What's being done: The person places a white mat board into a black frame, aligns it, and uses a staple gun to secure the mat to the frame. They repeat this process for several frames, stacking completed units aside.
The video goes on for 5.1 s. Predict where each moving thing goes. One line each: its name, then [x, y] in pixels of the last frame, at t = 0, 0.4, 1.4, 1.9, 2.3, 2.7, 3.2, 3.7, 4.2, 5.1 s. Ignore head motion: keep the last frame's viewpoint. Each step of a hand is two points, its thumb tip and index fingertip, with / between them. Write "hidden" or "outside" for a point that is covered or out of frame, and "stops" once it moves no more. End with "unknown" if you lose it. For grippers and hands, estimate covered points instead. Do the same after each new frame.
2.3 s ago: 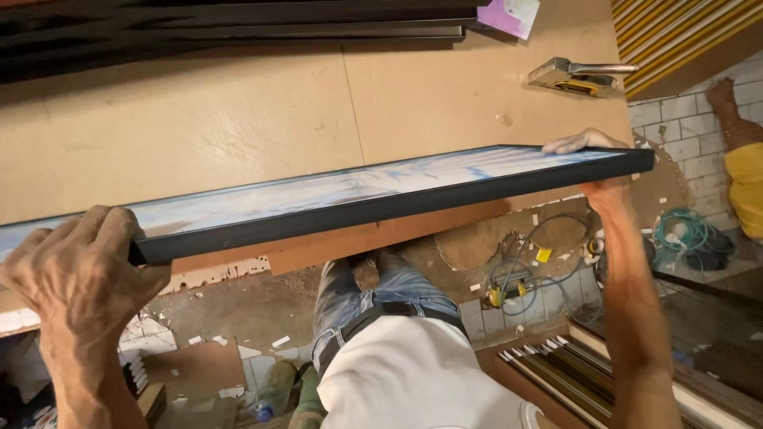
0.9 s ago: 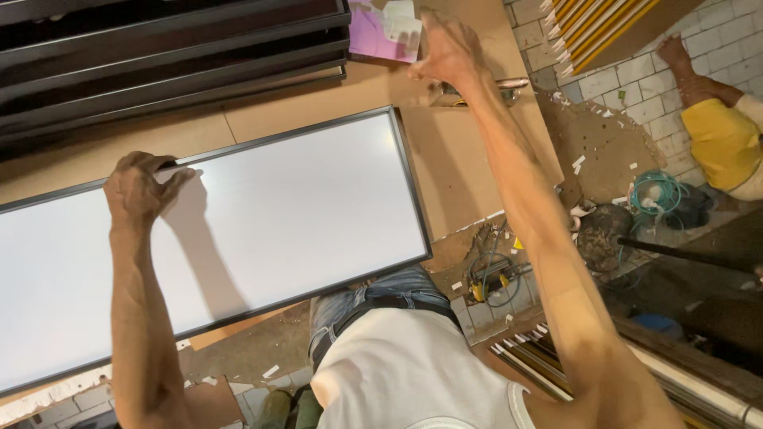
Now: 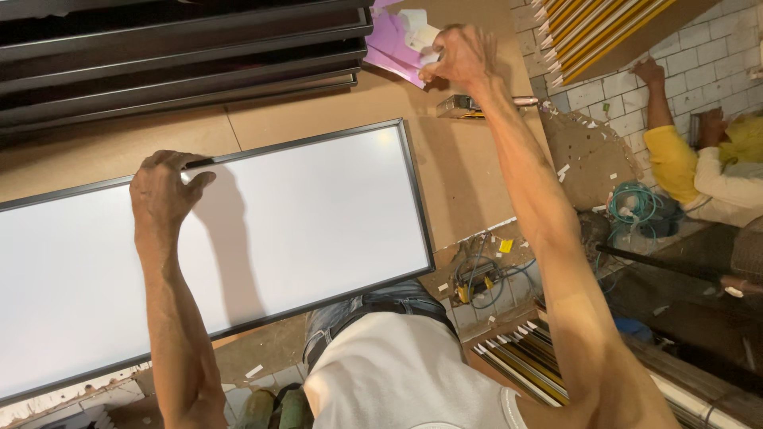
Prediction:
long black picture frame with white backing: [203, 250] [218, 244] stops
purple and white paper corner protector: [402, 50] [402, 118] [401, 122] [396, 129] [399, 127] [401, 123] [404, 119] [404, 117] [402, 119] [397, 116]
left hand: [212, 177]/[198, 159] [363, 125]/[357, 115] [377, 112]/[376, 107] [368, 123]/[366, 121] [372, 120]/[370, 118] [373, 116]/[370, 116] [379, 111]/[376, 109] [383, 113]/[383, 110] [385, 133]/[389, 117] [410, 134]/[391, 113]
right hand: [424, 75]/[440, 51] [435, 151]/[443, 115] [418, 140]/[419, 119] [410, 144]/[410, 136] [409, 149]/[418, 159] [411, 144]/[426, 154] [411, 143]/[422, 151] [411, 142]/[417, 150] [405, 147]/[407, 121] [436, 119]/[434, 108]

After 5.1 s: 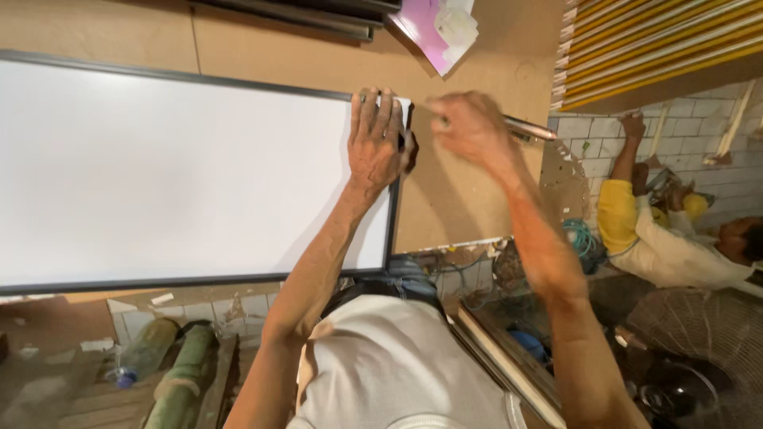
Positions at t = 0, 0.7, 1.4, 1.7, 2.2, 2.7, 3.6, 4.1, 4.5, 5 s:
long black picture frame with white backing: [167, 179] [167, 179] [167, 179] [167, 179] [153, 203] [98, 292] [216, 333] [216, 333] [216, 333] [274, 295]
metal staple gun with yellow grip: [519, 126] [463, 100] [451, 97] [481, 109] [519, 143] stops
purple and white paper corner protector: hidden hidden hidden hidden hidden [434, 27] [437, 66] [439, 100] [451, 209] [445, 225]
purple and white paper corner protector: hidden hidden hidden hidden hidden hidden hidden [470, 67] [485, 79] [502, 93]
left hand: [407, 129]/[395, 98] [404, 127]/[396, 108] [404, 129]/[395, 107] [403, 123]/[394, 103] [398, 141]/[385, 117] [374, 217]/[367, 201] [458, 187]/[446, 168] [456, 126]/[455, 105] [440, 237]/[431, 216] [376, 253]/[374, 237]
right hand: [440, 123]/[442, 111] [492, 117]/[483, 100] [465, 103]/[473, 98] [484, 130]/[495, 116] [424, 64]/[462, 42] [431, 51]/[475, 27] [449, 77]/[477, 56] [451, 138]/[476, 111] [468, 183]/[465, 154] [471, 213]/[462, 198]

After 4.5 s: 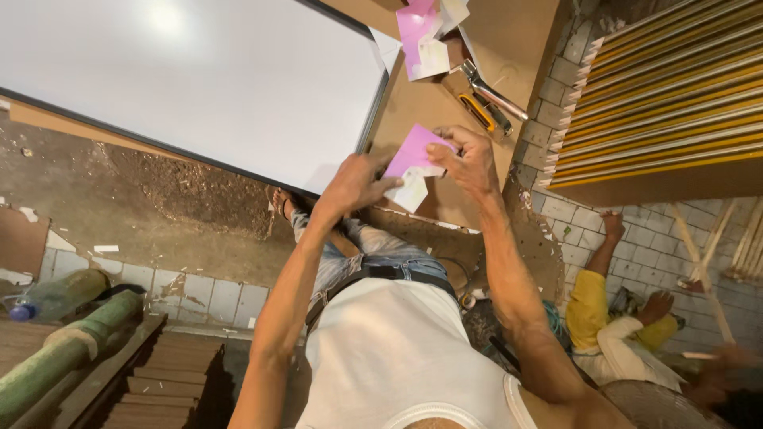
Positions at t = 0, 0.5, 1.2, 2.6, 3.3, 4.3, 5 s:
long black picture frame with white backing: [173, 66] [225, 114] [209, 98] stops
metal staple gun with yellow grip: [486, 101] [486, 101] [486, 101] [486, 101] [486, 101] [486, 101] [454, 179]
purple and white paper corner protector: [417, 164] [410, 193] [358, 190] [352, 191] [361, 193] [361, 184] [363, 185]
purple and white paper corner protector: [464, 58] [468, 74] stops
left hand: [400, 182]/[397, 162] [338, 197]/[341, 178] [337, 222]/[340, 203] [327, 211]/[330, 197] [337, 208]/[343, 193] [358, 186]/[354, 181] [359, 186]/[353, 183]
right hand: [438, 143]/[442, 124] [435, 184]/[431, 172] [379, 187]/[382, 183] [369, 181]/[373, 177] [373, 183]/[373, 174] [394, 158]/[401, 153] [463, 216]/[468, 193]

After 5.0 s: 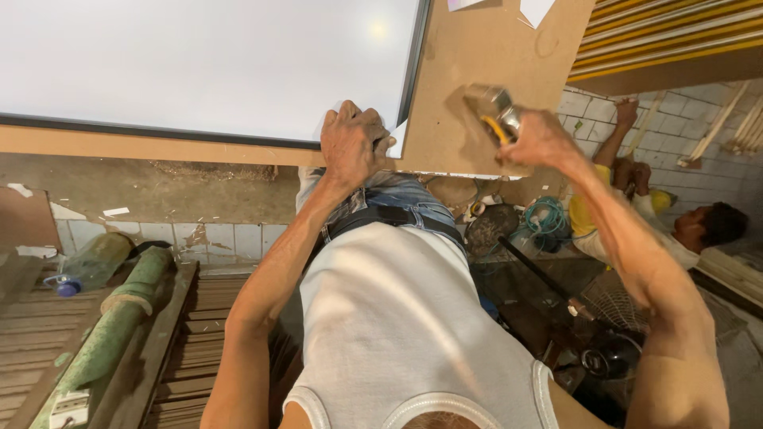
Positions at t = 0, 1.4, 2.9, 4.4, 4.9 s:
long black picture frame with white backing: [197, 60] [125, 31] outside [45, 1] [119, 16]
left hand: [391, 143]/[384, 139] [382, 136]/[375, 126] outside outside outside
right hand: [503, 155]/[506, 126] [493, 101]/[513, 71] [68, 256]/[34, 164] [470, 4]/outside [438, 17]/outside

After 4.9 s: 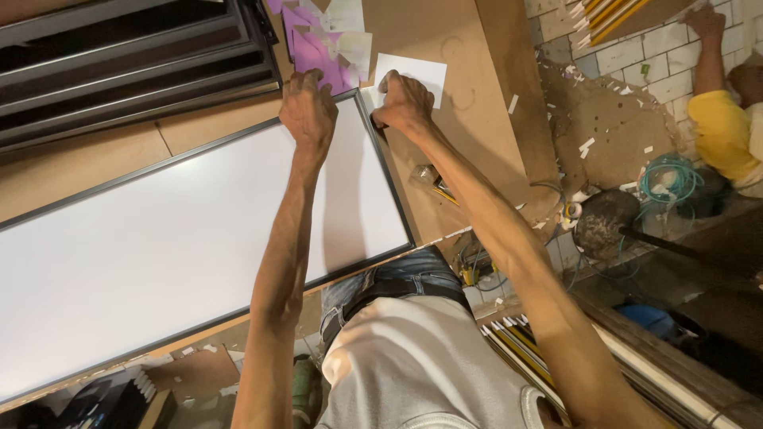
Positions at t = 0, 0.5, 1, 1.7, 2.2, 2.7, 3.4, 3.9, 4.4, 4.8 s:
purple and white paper corner protector: [354, 86] [355, 82] [373, 35] [366, 91] [375, 90] [369, 68] [375, 109] [370, 114] stops
left hand: [326, 77]/[321, 67] [334, 82]/[332, 77] [347, 44]/[343, 39] [333, 90]/[330, 89] [356, 71]/[349, 69] [355, 54]/[341, 41] [354, 85]/[346, 86] [351, 98]/[343, 98] [347, 102]/[339, 101] [357, 126]/[356, 112]
right hand: [378, 120]/[382, 87] [380, 106]/[387, 81] [399, 34]/[403, 15] [396, 91]/[401, 82] [402, 95]/[401, 85] [387, 67]/[391, 49] [393, 117]/[395, 105] [389, 127]/[388, 120] [387, 129]/[383, 124] [380, 137]/[393, 139]

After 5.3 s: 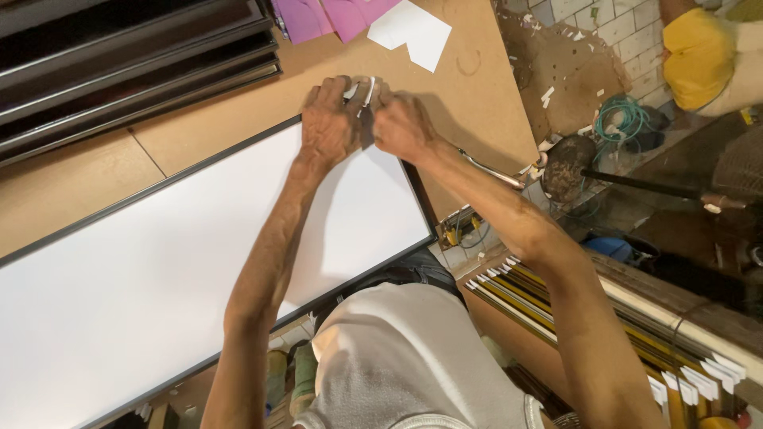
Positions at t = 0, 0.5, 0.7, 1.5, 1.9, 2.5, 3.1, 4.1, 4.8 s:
long black picture frame with white backing: [203, 272] [203, 272] [203, 272] [203, 272] [203, 272] [203, 272] [203, 272] [203, 272] [287, 254]
metal staple gun with yellow grip: [483, 170] [483, 170] [459, 159] [411, 45] [406, 49] [404, 50] [481, 72] stops
purple and white paper corner protector: [366, 91] [365, 90] [367, 87] [365, 81] [363, 81] [364, 83] [362, 75] [358, 98] hidden
purple and white paper corner protector: [411, 32] [411, 32] [411, 32] [411, 32] [411, 32] [411, 32] [406, 15] [438, 156] [474, 154]
left hand: [359, 112]/[366, 79] [390, 103]/[361, 84] [384, 101]/[361, 87] [380, 99]/[367, 86] [381, 96]/[369, 86] [384, 94]/[370, 86] [368, 75]/[349, 66] [461, 197]/[420, 167] [390, 214]/[382, 212]
right hand: [387, 121]/[380, 95] [422, 110]/[415, 96] [462, 176]/[471, 150] [451, 34]/[430, 25] [447, 39]/[433, 30] [430, 44]/[427, 31] [428, 35]/[436, 2] [458, 186]/[447, 155] [498, 139]/[482, 123]

